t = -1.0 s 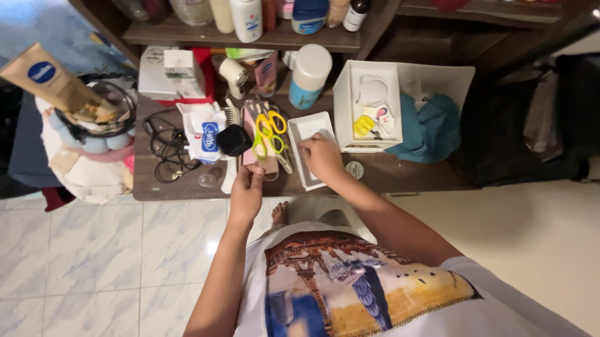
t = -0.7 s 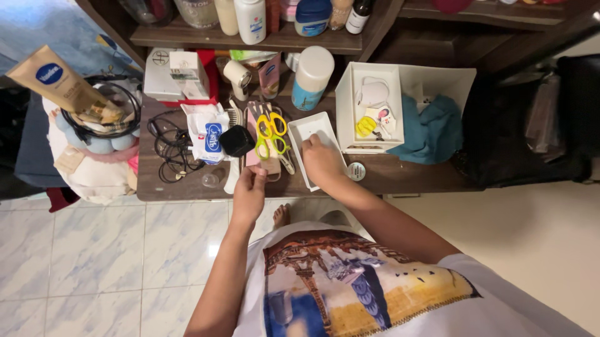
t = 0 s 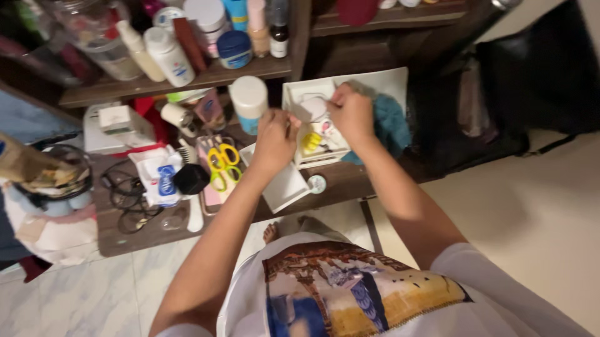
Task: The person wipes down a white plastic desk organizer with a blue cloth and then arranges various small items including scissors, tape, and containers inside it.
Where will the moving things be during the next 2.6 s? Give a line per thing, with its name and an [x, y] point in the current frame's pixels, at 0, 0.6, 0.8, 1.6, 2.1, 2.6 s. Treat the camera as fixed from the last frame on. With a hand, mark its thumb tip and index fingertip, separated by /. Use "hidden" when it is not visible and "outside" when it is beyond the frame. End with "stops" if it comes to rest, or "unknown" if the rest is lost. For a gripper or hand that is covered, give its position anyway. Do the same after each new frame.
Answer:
empty white plastic tray: [276, 178] [276, 178] [276, 178] [251, 164] [187, 200] [160, 273]
blue cloth: [386, 126] [355, 140] [352, 140] [380, 128] [344, 134] [263, 212]
left hand: [298, 121]/[294, 117] [314, 108]/[304, 105] [299, 105]/[297, 100] [238, 183]/[232, 189] [178, 232]/[167, 216] [122, 305]/[115, 294]
right hand: [327, 102]/[336, 99] [371, 133]/[383, 113] [373, 127]/[376, 122] [405, 96]/[400, 80] [374, 101]/[369, 96] [240, 208]/[226, 187]

